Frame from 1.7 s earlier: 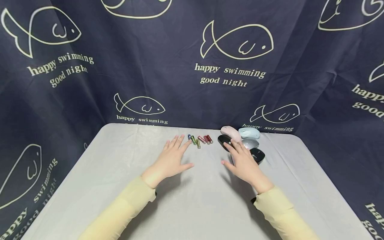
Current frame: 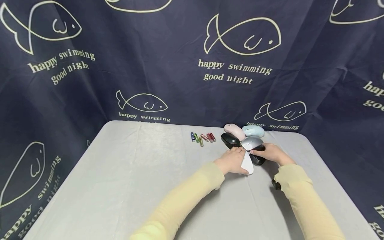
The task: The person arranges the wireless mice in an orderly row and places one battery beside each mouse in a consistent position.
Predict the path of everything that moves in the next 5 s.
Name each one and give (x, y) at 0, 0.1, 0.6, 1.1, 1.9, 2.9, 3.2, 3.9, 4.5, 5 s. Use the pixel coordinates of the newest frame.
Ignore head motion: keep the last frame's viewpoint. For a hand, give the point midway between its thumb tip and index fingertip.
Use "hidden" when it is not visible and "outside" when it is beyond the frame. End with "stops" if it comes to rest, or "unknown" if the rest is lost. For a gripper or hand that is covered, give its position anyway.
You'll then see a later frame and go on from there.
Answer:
white wireless mouse: (245, 163) (245, 163) (246, 163) (246, 164) (243, 164) (223, 158) (221, 155) (208, 152) (189, 148) (176, 149)
left hand: (251, 162) (251, 162) (251, 164) (250, 165) (248, 167) (229, 160) (227, 158) (214, 153) (196, 149) (183, 149)

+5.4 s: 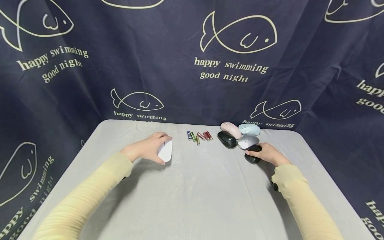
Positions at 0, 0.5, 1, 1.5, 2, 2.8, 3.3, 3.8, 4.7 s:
black wireless mouse: (253, 154) (253, 154) (253, 154) (253, 154) (252, 152) (252, 152) (250, 150) (241, 145) (217, 145)
right hand: (255, 152) (255, 152) (254, 152) (254, 151) (253, 153) (254, 154) (250, 151) (241, 143) (218, 146)

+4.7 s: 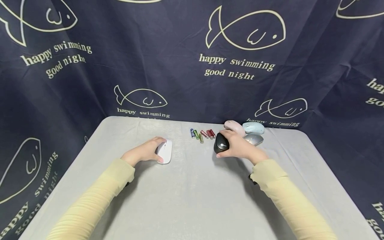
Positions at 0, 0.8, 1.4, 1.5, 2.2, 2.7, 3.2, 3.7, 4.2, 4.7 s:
black wireless mouse: (221, 144) (207, 150) (200, 154) stops
right hand: (222, 144) (206, 150) (201, 154) (199, 154) (197, 153) (197, 154) (200, 153) (207, 146) (219, 140) (228, 136)

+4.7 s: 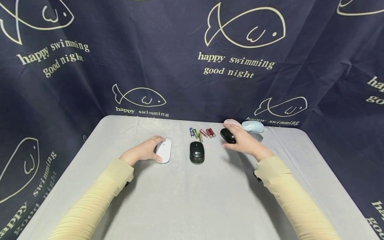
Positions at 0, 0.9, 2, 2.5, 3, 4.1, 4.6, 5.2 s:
right hand: (227, 135) (232, 132) (232, 133) (231, 133) (231, 135) (232, 135) (234, 135) (236, 137)

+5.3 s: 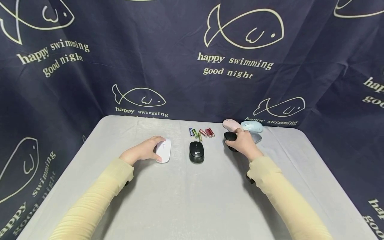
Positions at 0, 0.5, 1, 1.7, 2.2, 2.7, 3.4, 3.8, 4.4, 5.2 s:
black wireless mouse: (232, 141) (231, 145) (230, 150) (229, 153) stops
silver wireless mouse: (256, 138) (256, 138) (256, 138) (256, 138) (256, 138) (256, 138) (256, 138) (256, 138) (247, 140) (248, 140)
right hand: (235, 138) (234, 142) (234, 147) (232, 149) (232, 151) (231, 151) (233, 149) (238, 145) (251, 141) (255, 137)

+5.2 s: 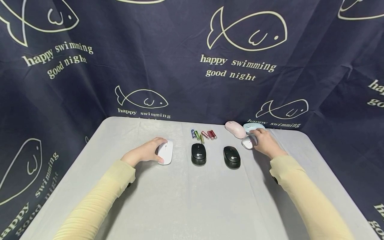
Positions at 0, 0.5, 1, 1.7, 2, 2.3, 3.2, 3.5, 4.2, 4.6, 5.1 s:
silver wireless mouse: (250, 142) (250, 142) (249, 143) (249, 142) (250, 142) (250, 143) (251, 141) (250, 140) (245, 139) (242, 139) (235, 140)
right hand: (258, 139) (258, 140) (257, 140) (256, 141) (256, 141) (257, 142) (257, 144) (257, 143) (251, 141) (249, 143) (241, 144)

